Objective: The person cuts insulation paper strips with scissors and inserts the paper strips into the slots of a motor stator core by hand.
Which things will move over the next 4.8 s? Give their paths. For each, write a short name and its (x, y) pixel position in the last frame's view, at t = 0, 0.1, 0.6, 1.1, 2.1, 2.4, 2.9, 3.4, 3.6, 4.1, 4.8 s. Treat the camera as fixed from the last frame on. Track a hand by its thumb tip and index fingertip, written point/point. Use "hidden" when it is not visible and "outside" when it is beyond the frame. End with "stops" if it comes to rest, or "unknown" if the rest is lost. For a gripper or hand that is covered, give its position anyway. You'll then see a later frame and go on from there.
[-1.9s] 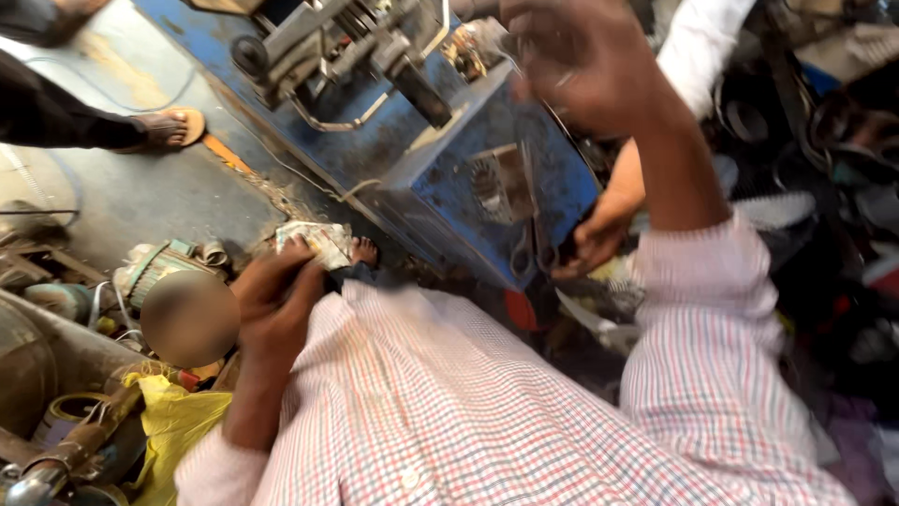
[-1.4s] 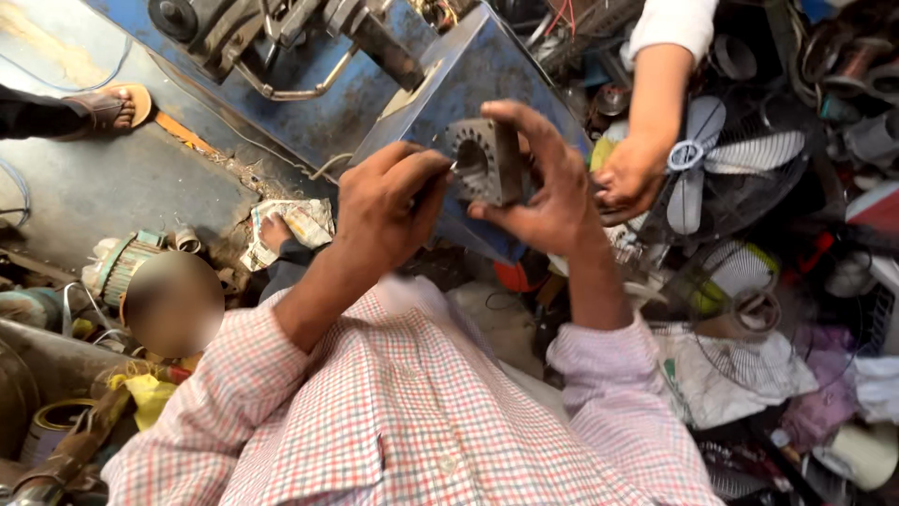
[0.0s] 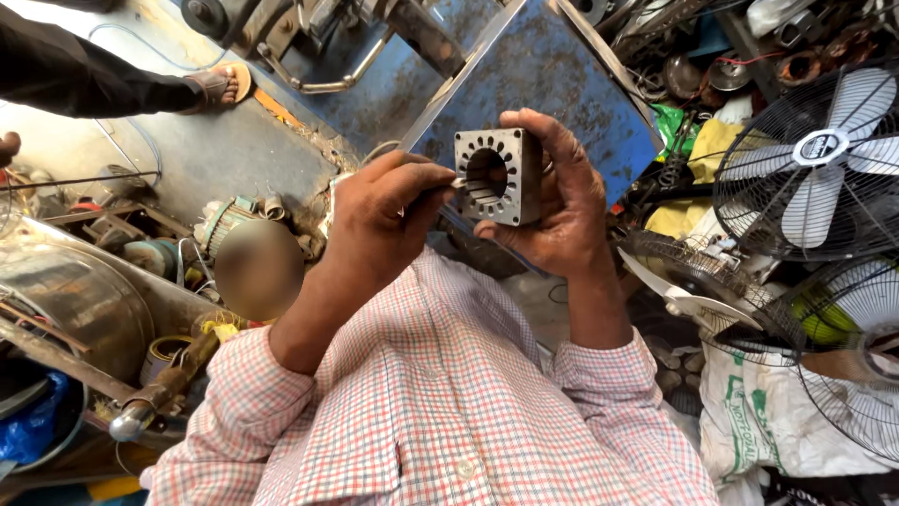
folded white insulation paper strip: (459, 183) (459, 186) (459, 190) (459, 193) (419, 282) (421, 276) (418, 291) (431, 288) (452, 204) (475, 161) (470, 162)
left hand: (447, 193)/(447, 172) (451, 190)/(449, 175) (454, 195)/(449, 177) (449, 205)/(448, 192) (410, 298)/(409, 283) (408, 284)/(409, 271) (401, 317)/(410, 300) (422, 290)/(424, 272) (448, 217)/(447, 204) (466, 172)/(468, 159) (465, 173)/(468, 156)
right hand: (482, 239)/(528, 123) (481, 242)/(525, 125) (478, 247)/(523, 125) (473, 253)/(524, 138) (437, 283)/(438, 267) (432, 280)/(431, 261) (439, 288)/(436, 271) (445, 290)/(452, 279) (493, 245)/(558, 186) (492, 223)/(552, 117) (484, 225)/(540, 112)

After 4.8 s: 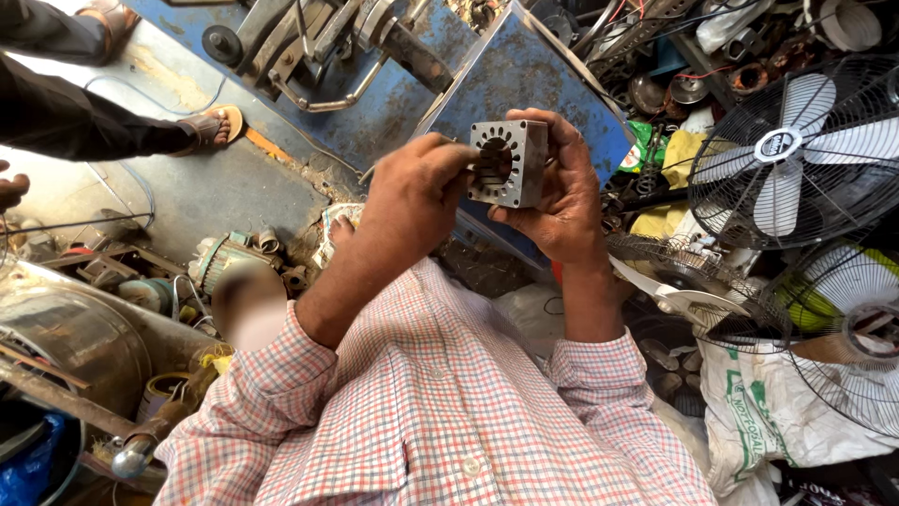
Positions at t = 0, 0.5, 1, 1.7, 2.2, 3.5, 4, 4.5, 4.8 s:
square metal stator core: (507, 163) (499, 162) (504, 156) (508, 170) (508, 170) (507, 189) (500, 193) stops
folded white insulation paper strip: (473, 164) (469, 171) (428, 170) (463, 260) (467, 258) (465, 188) (462, 282) (473, 265) (452, 202)
left hand: (469, 174)/(471, 159) (463, 175)/(464, 158) (420, 170)/(413, 162) (470, 286)/(465, 271) (453, 266)/(454, 262) (460, 198)/(464, 181) (460, 285)/(470, 267) (461, 291)/(467, 266) (446, 210)/(451, 194)
right hand: (492, 218)/(533, 114) (486, 217)/(526, 112) (481, 208)/(529, 111) (479, 263)/(475, 247) (479, 259)/(481, 243) (484, 234)/(531, 132) (461, 287)/(468, 275) (478, 275)/(486, 252) (504, 229)/(578, 165)

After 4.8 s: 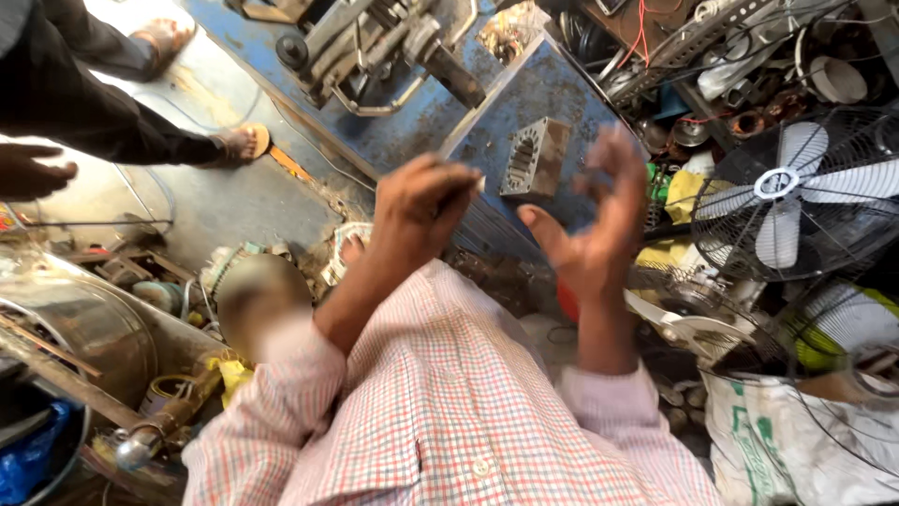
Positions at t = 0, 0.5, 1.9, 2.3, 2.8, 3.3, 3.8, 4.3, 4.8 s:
square metal stator core: (535, 157) (536, 150) (528, 148) (529, 143) (525, 148) (594, 215) stops
folded white insulation paper strip: (480, 184) (503, 154) (495, 161) (492, 159) (482, 159) (438, 226) (455, 246) (427, 248) (428, 246)
left hand: (474, 193)/(480, 177) (497, 159)/(500, 149) (486, 164)/(488, 155) (486, 165)/(487, 151) (473, 164)/(463, 157) (425, 231)/(417, 222) (452, 265)/(444, 237) (424, 260)/(425, 226) (423, 271)/(402, 241)
right hand: (527, 212)/(600, 151) (521, 208)/(563, 109) (521, 203)/(549, 102) (515, 202)/(548, 101) (511, 202)/(545, 103) (505, 207)/(567, 130) (467, 252)/(469, 231) (462, 290)/(453, 234) (441, 268)/(436, 242)

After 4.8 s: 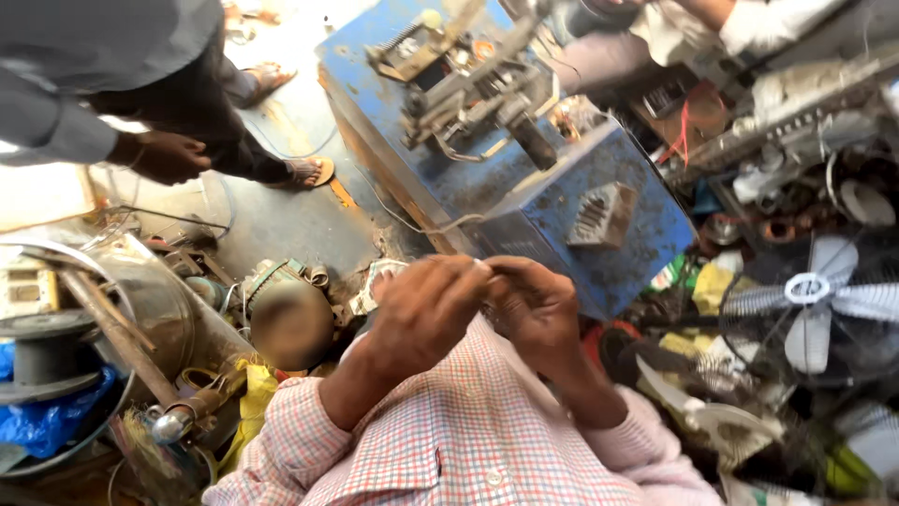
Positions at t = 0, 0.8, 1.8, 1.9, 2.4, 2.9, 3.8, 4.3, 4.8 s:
folded white insulation paper strip: (482, 264) (459, 259) (442, 280) (444, 279) (432, 280) (438, 281) (428, 284) (434, 271) (437, 270)
left hand: (472, 284)/(466, 250) (454, 270)/(454, 265) (437, 294)/(439, 285) (437, 294)/(438, 286) (429, 290)/(423, 279) (428, 294)/(428, 285) (422, 288)/(426, 280) (427, 278)/(431, 273) (420, 287)/(418, 275)
right hand: (486, 286)/(486, 265) (468, 259)/(467, 253) (455, 279)/(446, 274) (452, 282)/(444, 276) (444, 285)/(437, 277) (450, 280)/(446, 275) (440, 285)/(434, 278) (441, 278)/(434, 270) (433, 285)/(429, 278)

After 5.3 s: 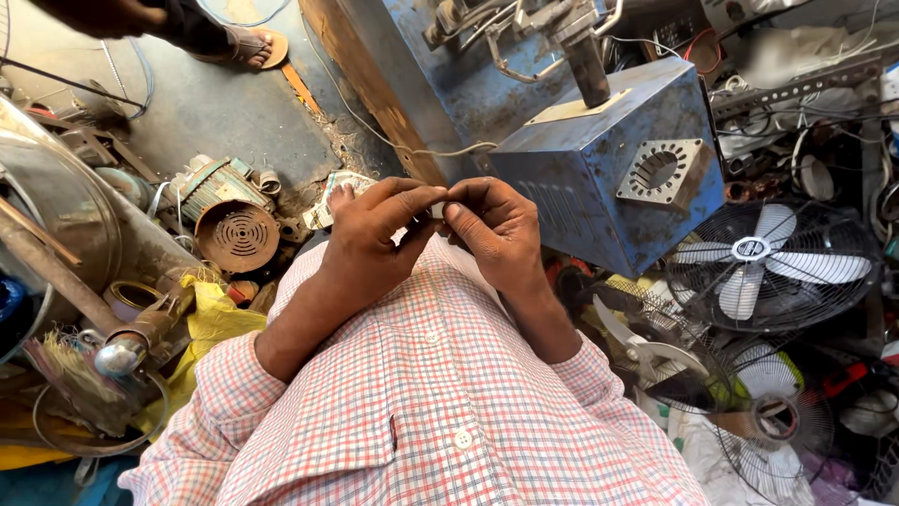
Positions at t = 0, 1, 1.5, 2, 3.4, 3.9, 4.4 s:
square metal stator core: (666, 173) (666, 173) (610, 169) (612, 164) (587, 161) (572, 164) (573, 161)
folded white insulation paper strip: (438, 208) (483, 198) (539, 174) (594, 151) hidden (566, 144) (523, 148)
left hand: (434, 223)/(438, 194) (476, 204)/(485, 177) (573, 164)/(578, 152) (585, 154)/(591, 141) (567, 156)/(568, 138) (561, 155)/(576, 130) (515, 156)/(521, 138)
right hand: (452, 208)/(449, 197) (486, 207)/(492, 192) (580, 203)/(666, 124) (602, 199)/(664, 132) (586, 193)/(654, 119) (579, 194)/(646, 118) (564, 189)/(649, 112)

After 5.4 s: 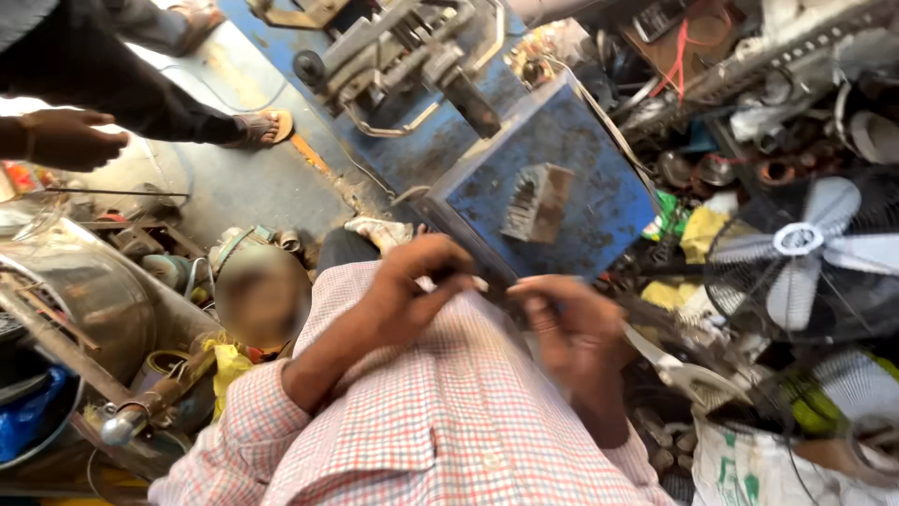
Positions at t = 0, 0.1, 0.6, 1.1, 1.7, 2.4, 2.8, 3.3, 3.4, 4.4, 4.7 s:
folded white insulation paper strip: (479, 284) (431, 238) hidden hidden hidden hidden hidden hidden hidden hidden hidden
left hand: (460, 286)/(458, 279) (421, 240)/(421, 231) (401, 165)/(397, 156) outside outside outside outside outside outside outside outside
right hand: (533, 299)/(532, 285) (576, 275)/(587, 259) (625, 199)/(645, 191) (665, 151)/(692, 143) (662, 135)/(691, 128) (668, 127)/(700, 115) (653, 145)/(687, 138) (647, 148)/(680, 144) (646, 151)/(678, 144) (666, 44)/(710, 25) (622, 8)/outside

